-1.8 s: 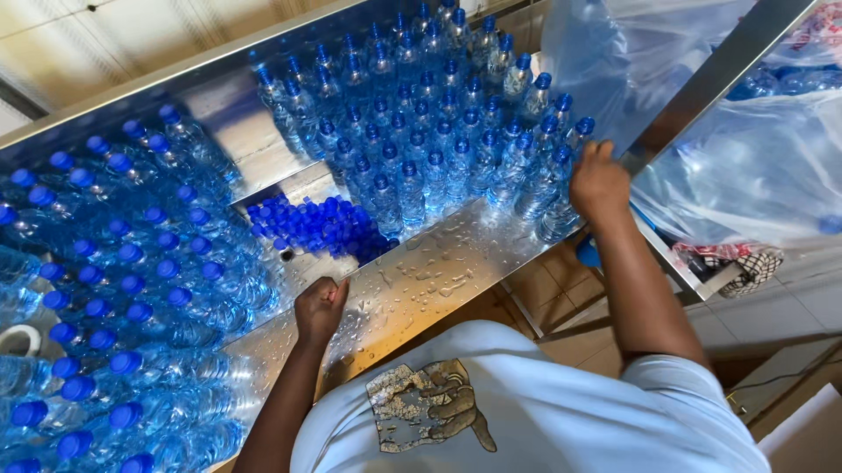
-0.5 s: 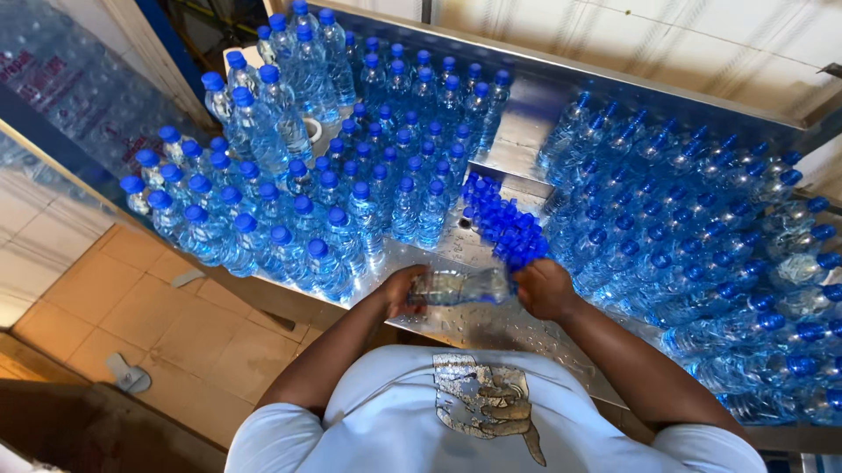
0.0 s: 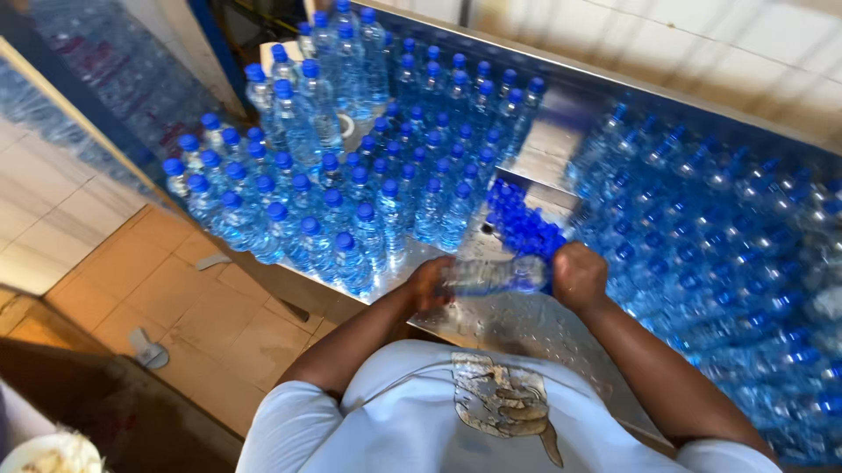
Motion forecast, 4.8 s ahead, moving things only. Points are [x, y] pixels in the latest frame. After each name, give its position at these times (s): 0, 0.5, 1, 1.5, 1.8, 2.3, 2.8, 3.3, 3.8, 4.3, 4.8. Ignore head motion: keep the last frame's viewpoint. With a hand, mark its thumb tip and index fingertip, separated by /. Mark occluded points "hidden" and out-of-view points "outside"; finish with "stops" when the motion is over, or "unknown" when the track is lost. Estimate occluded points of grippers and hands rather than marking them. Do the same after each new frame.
clear water bottle: [493, 276] [500, 236] [418, 230] stops
clear water bottle: hidden hidden hidden hidden hidden [752, 364] [711, 359] [515, 298] [484, 287] [453, 291] [400, 266]
blue bottle cap: [547, 273] [546, 218] [423, 201] stops
blue bottle cap: hidden hidden hidden hidden [520, 218] [537, 242] [555, 269] [576, 299] [533, 281] [496, 290] [401, 237]
left hand: [460, 252]/[457, 267] [464, 284]/[486, 270] [430, 285]/[439, 269] [484, 286]/[497, 268] [489, 286]/[500, 268] [538, 291]/[547, 260] [554, 301]/[550, 276] [484, 273]/[477, 263] [451, 272]/[438, 281] [436, 295]/[423, 277] [414, 314]/[420, 291]
right hand: [543, 261]/[546, 264] [532, 202]/[531, 217] [407, 198]/[421, 192] [491, 209]/[488, 209] [511, 226]/[518, 209] [795, 335]/[822, 344] [718, 353]/[732, 361] [575, 280]/[556, 276] [535, 255]/[517, 265] [491, 273]/[492, 293] [387, 243]/[407, 236]

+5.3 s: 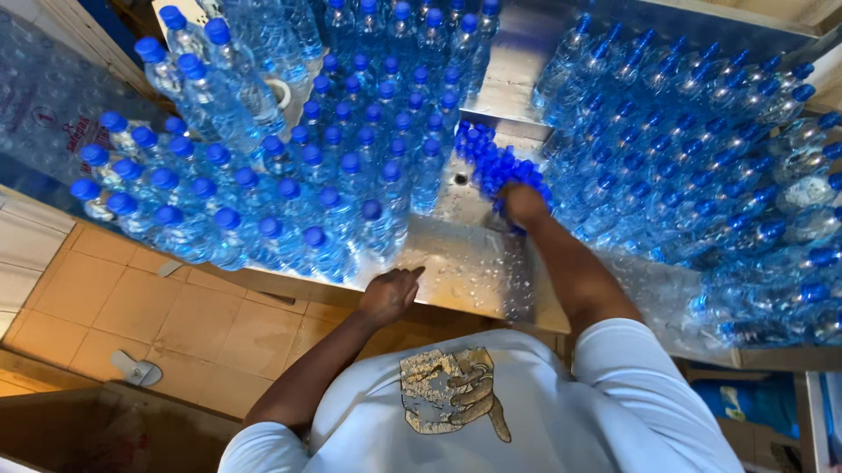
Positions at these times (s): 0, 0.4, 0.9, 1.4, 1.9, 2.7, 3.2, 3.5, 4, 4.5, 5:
clear water bottle: hidden hidden hidden hidden [764, 315] [528, 256] [470, 271] [470, 271] [487, 288] [466, 281] [427, 286]
blue bottle cap: hidden hidden [565, 229] hidden hidden [603, 252] [543, 269] [550, 261] [573, 291] [538, 277] [442, 264]
left hand: [425, 284]/[431, 265] [503, 264]/[504, 250] [538, 244]/[533, 234] [512, 246]/[508, 239] [567, 270]/[566, 259] [481, 238]/[483, 227] [426, 250]/[423, 249] [418, 258]/[422, 260] [443, 262]/[447, 276] [413, 265]/[420, 276] [425, 312]/[399, 300]
right hand: [491, 194]/[491, 195] [522, 207]/[522, 212] [534, 228]/[526, 226] [689, 234]/[715, 240] [774, 288]/[795, 281] [570, 214]/[552, 220] [515, 230]/[503, 240] [524, 239]/[525, 224] [534, 286]/[532, 250] [525, 257]/[528, 260] [448, 246]/[485, 262]

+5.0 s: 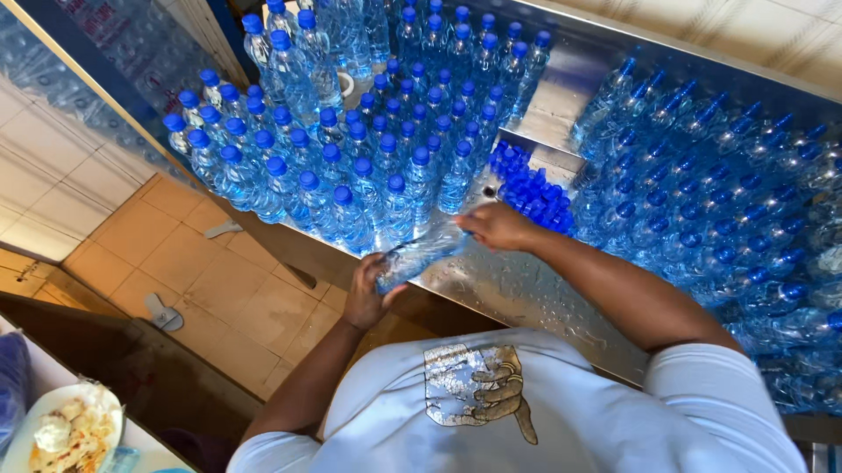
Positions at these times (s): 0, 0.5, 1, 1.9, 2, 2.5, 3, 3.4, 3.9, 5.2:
clear water bottle: [421, 254] [376, 240] stops
clear water bottle: hidden hidden hidden [684, 350] [615, 306] [520, 249] [510, 226] [512, 229] [505, 248] [436, 198]
blue bottle cap: [435, 229] [371, 212] stops
blue bottle cap: hidden hidden [555, 239] [673, 312] [689, 322] [583, 261] [570, 229] [572, 232] [556, 244] [441, 172]
left hand: [418, 285]/[395, 266] [400, 259]/[358, 242] [406, 280]/[384, 292] [532, 254]/[520, 264] [525, 238]/[532, 259] [495, 234]/[488, 225] [474, 210]/[466, 213] [475, 207]/[470, 218] [500, 270]/[485, 242] [498, 261]/[501, 260]
right hand: [450, 228]/[482, 251] [476, 189]/[482, 186] [536, 229]/[538, 231] [713, 356]/[728, 354] [677, 321]/[687, 321] [581, 237]/[555, 236] [569, 206]/[551, 210] [575, 225]/[561, 221] [548, 221]/[552, 253] [613, 236]/[605, 238]

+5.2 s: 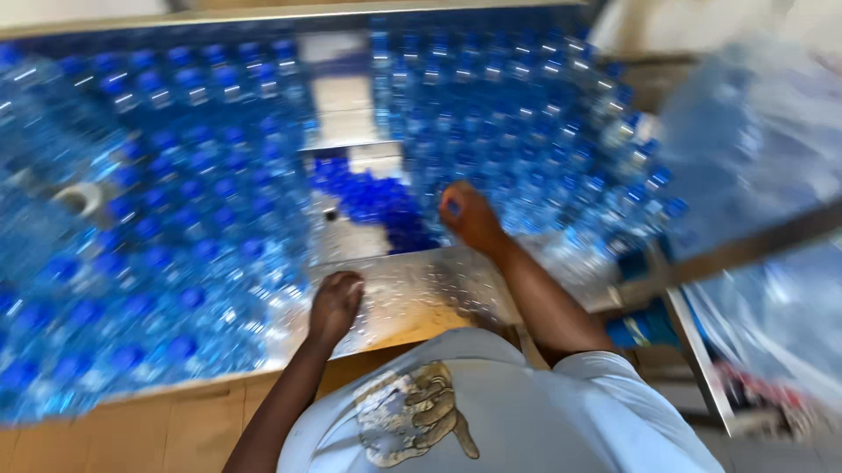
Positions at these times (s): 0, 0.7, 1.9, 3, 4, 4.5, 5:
clear water bottle: hidden [567, 222] [345, 285] [284, 309] [253, 312] stops
blue bottle cap: [451, 206] hidden [392, 253] [270, 272] [229, 300] stops
left hand: [365, 285]/[367, 281] [413, 270]/[415, 265] [296, 297]/[301, 298] [310, 346]/[325, 328] [370, 294]/[369, 293] [410, 276]/[410, 272] [408, 269]/[406, 264]
right hand: [441, 205]/[438, 207] [568, 201]/[581, 202] [380, 234]/[369, 237] [273, 291]/[280, 274] [372, 238]/[377, 241] [440, 203]/[431, 188] [641, 183]/[656, 178]

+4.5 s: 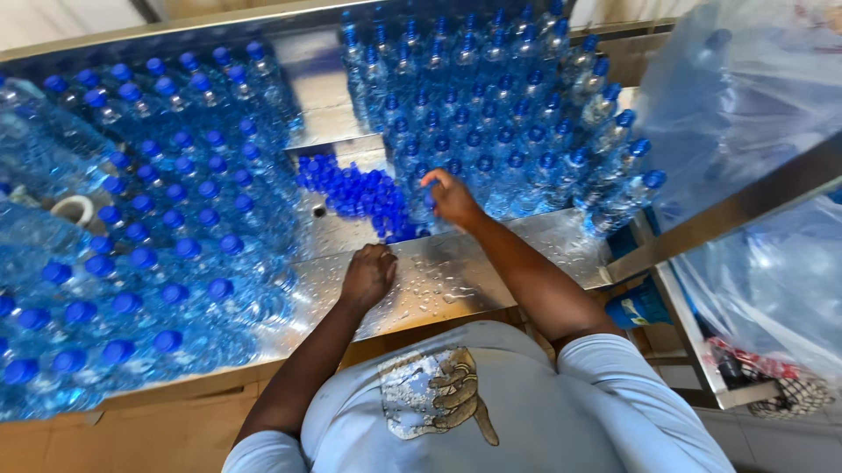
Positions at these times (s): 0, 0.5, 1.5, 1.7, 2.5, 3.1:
clear water bottle: [616, 206] [611, 211] [387, 260] [370, 278] [339, 282] [270, 356]
blue bottle cap: [430, 197] [432, 207] [435, 226] [414, 239] [385, 243] [239, 345]
left hand: [401, 267]/[402, 263] [398, 260]/[397, 255] [329, 257]/[349, 256] [329, 284]/[337, 286] [329, 320]/[305, 309] [315, 356]/[264, 357]
right hand: [426, 193]/[417, 179] [633, 165]/[649, 160] [439, 236]/[427, 217] [404, 249]/[405, 233] [371, 238]/[382, 255] [221, 370]/[238, 338]

